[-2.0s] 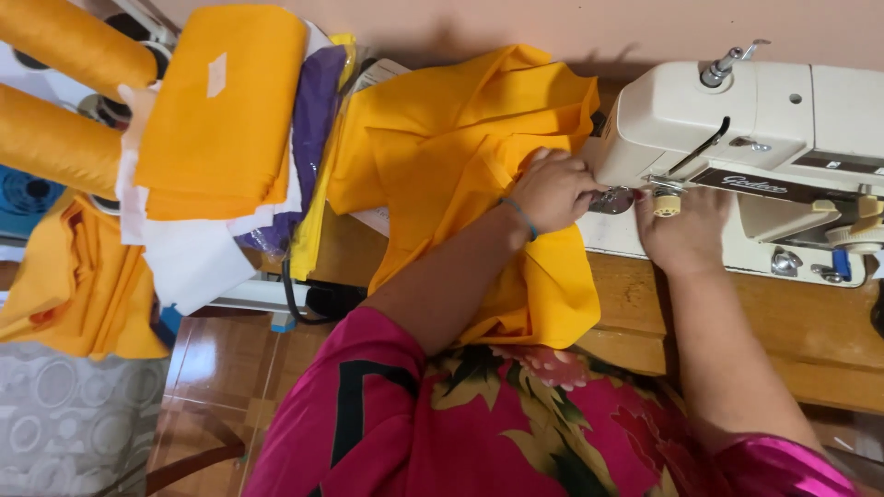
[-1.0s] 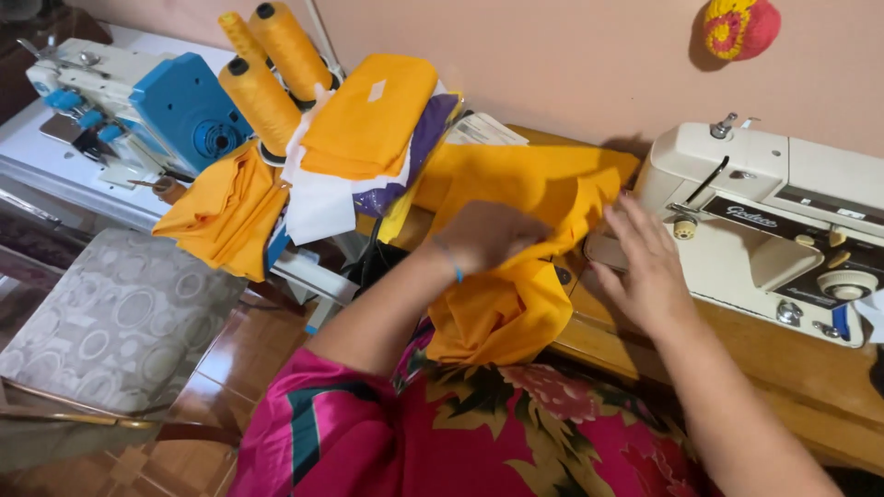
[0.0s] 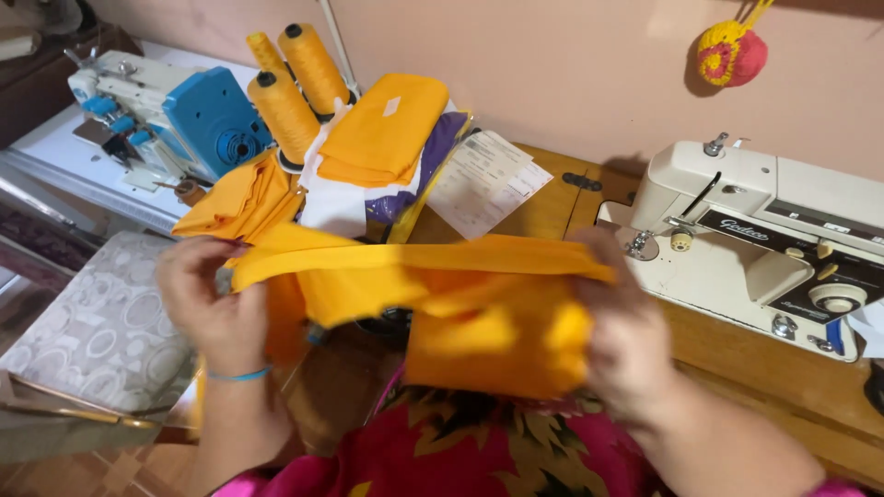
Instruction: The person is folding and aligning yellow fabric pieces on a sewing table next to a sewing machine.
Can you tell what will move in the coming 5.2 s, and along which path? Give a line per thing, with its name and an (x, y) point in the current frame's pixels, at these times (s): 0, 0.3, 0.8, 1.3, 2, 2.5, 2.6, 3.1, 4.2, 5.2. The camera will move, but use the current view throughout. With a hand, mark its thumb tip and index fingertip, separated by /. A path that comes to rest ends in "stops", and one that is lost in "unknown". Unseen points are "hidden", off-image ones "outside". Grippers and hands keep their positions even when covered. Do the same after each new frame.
yellow fabric garment: (442, 293) (545, 331) (589, 364) (565, 357) (533, 298) (526, 257) (525, 254) stops
left hand: (259, 251)/(235, 248) (473, 260)/(486, 238) (621, 325)/(605, 319) (495, 329)/(485, 337) (602, 214)/(596, 205) (630, 293)/(639, 261) (631, 292)/(639, 261) (628, 293)/(634, 256) stops
right hand: (578, 287)/(582, 242) (756, 331)/(751, 313) (629, 345)/(629, 328) (629, 333)/(624, 337) (650, 295)/(654, 299) (652, 284)/(658, 284) (645, 284)/(655, 284) (636, 276)/(636, 270) (636, 280)/(636, 266) (632, 285)/(630, 266)

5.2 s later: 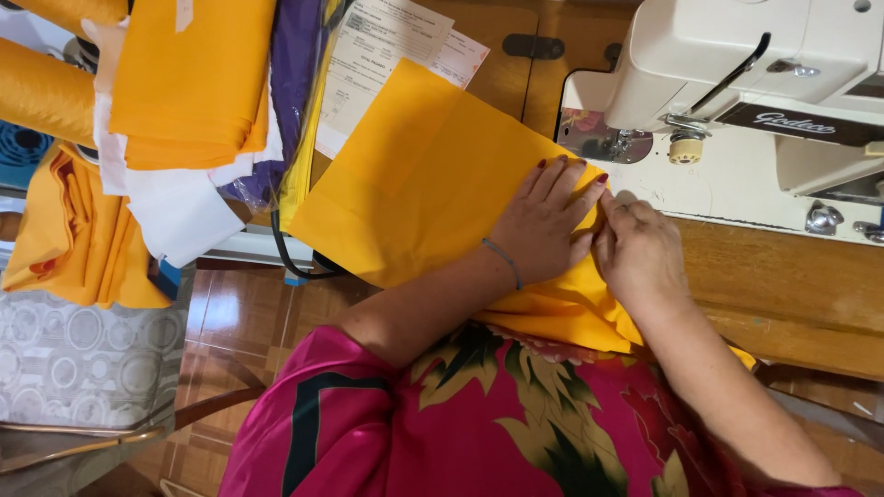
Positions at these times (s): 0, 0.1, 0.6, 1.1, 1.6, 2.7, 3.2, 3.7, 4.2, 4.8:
yellow fabric garment: (456, 200) (454, 202) (469, 200) (481, 185) (478, 184) (481, 181) (475, 184) (482, 176) (478, 197) (487, 198)
left hand: (591, 233)/(604, 181) (592, 234)/(604, 182) (602, 222)/(614, 169) (607, 203)/(625, 154) (607, 208)/(626, 153) (609, 210)/(628, 152) (607, 210)/(630, 160) (606, 207)/(631, 157) (571, 207)/(573, 145) (608, 192)/(626, 159)
right hand: (603, 222)/(599, 195) (609, 226)/(602, 203) (621, 231)/(614, 200) (629, 206)/(625, 182) (723, 134)/(723, 139) (628, 221)/(634, 193) (631, 222)/(635, 196) (628, 217)/(631, 191) (628, 222)/(632, 197) (622, 230)/(620, 204)

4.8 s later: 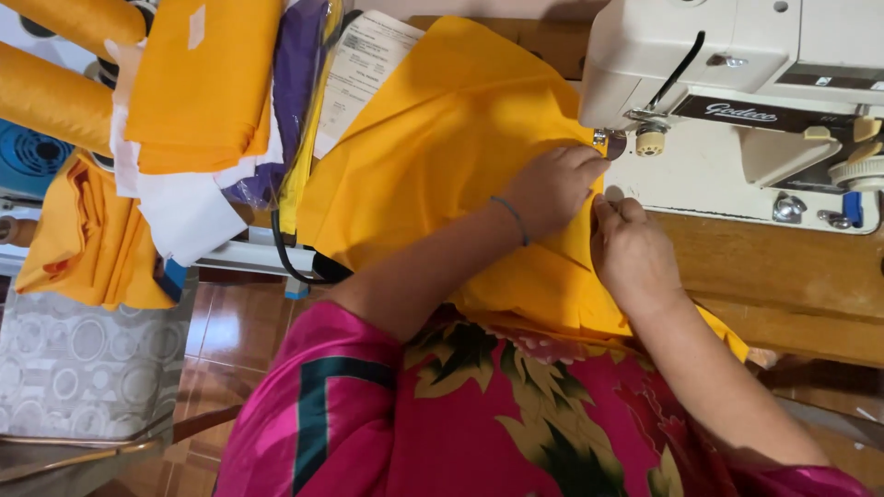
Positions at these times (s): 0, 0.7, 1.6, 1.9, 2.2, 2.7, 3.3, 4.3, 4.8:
yellow fabric garment: (470, 186) (474, 176) (453, 176) (622, 246) (622, 246) (622, 246) (622, 246) (473, 197) (471, 176)
left hand: (589, 192)/(604, 160) (585, 210)/(607, 170) (579, 205)/(596, 171) (564, 26)/outside outside outside outside (526, 250)/(512, 190) (600, 206)/(618, 165)
right hand: (602, 225)/(600, 201) (639, 266)/(623, 245) outside outside outside outside outside (625, 237)/(638, 208) (620, 232)/(615, 206)

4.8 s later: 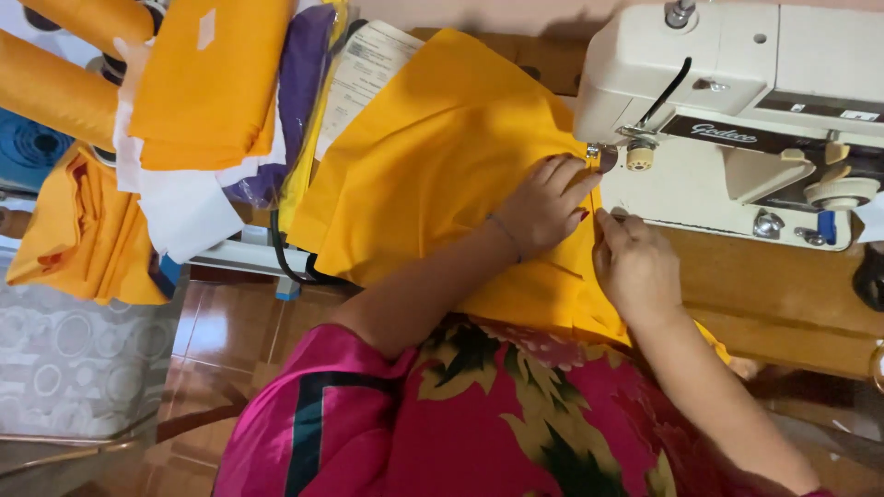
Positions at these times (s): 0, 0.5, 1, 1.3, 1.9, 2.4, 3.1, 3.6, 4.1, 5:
yellow fabric garment: (463, 179) (465, 168) (455, 168) (458, 166) (466, 158) (469, 139) (475, 153) (472, 153) (473, 149) (477, 138)
left hand: (586, 212)/(604, 174) (590, 208)/(607, 176) (589, 218)/(602, 180) (592, 215)/(604, 175) (584, 203)/(592, 162) (583, 173)/(575, 140) (593, 198)/(601, 168) (591, 205)/(604, 176) (584, 212)/(604, 187) (579, 192)/(604, 169)
right hand: (605, 238)/(600, 212) (606, 238)/(598, 215) (604, 239)/(600, 211) (603, 235)/(600, 204) (599, 222)/(602, 192) (593, 205)/(595, 179) (599, 224)/(605, 196) (605, 236)/(601, 209) (609, 245)/(603, 212) (595, 220)/(597, 196)

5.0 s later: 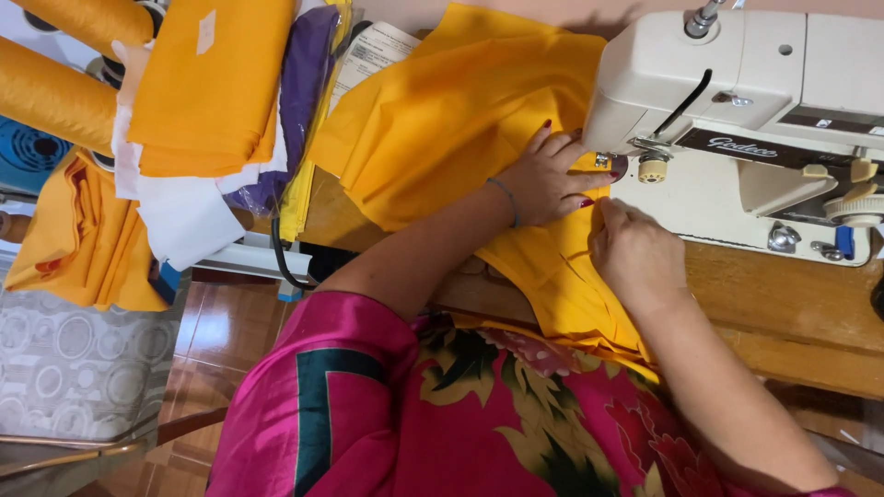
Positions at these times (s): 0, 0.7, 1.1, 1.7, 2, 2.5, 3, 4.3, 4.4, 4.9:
yellow fabric garment: (483, 145) (492, 137) (502, 153) (503, 153) (501, 150) (498, 143) (503, 136) (521, 147) (521, 153) (523, 173)
left hand: (588, 201)/(614, 177) (567, 221)/(581, 164) (599, 209)/(606, 173) (599, 219)/(614, 189) (598, 216)/(611, 193) (593, 206)/(611, 186) (590, 189)/(595, 152) (608, 238)/(607, 202) (603, 249)/(606, 214) (568, 300)/(574, 249)
right hand: (604, 230)/(606, 205) (601, 230)/(607, 201) (603, 234)/(611, 209) (611, 243)/(607, 222) (612, 244)/(606, 221) (608, 235)/(606, 217) (602, 218)/(603, 201) (622, 199)/(622, 185) (619, 202)/(622, 190) (653, 222)/(636, 212)

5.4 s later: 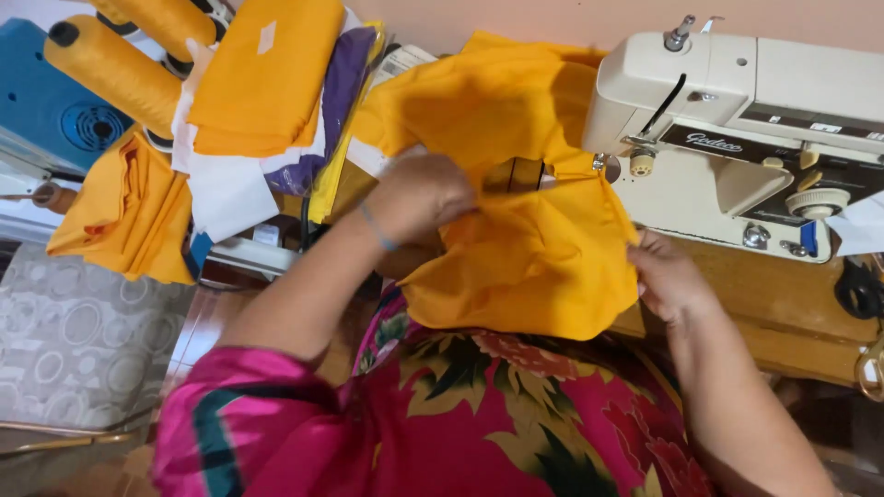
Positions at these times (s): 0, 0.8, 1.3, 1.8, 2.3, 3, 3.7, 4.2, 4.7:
yellow fabric garment: (518, 200) (514, 167) (515, 159) (513, 162) (514, 165) (517, 163) (515, 162) (510, 164) (508, 162)
left hand: (484, 241)/(493, 226) (593, 203)/(596, 178) (594, 217)/(598, 175) (588, 222)/(594, 177) (589, 214)/(611, 188) (595, 212)/(615, 192) (598, 213)/(616, 192) (595, 220)/(610, 196) (596, 227)/(606, 195)
right hand: (619, 246)/(621, 248) (615, 215)/(624, 202) (607, 204)/(611, 187) (608, 220)/(607, 198) (608, 227)/(605, 208) (624, 245)/(617, 218) (627, 245)/(620, 219) (624, 244)/(616, 213) (622, 243)/(613, 216)

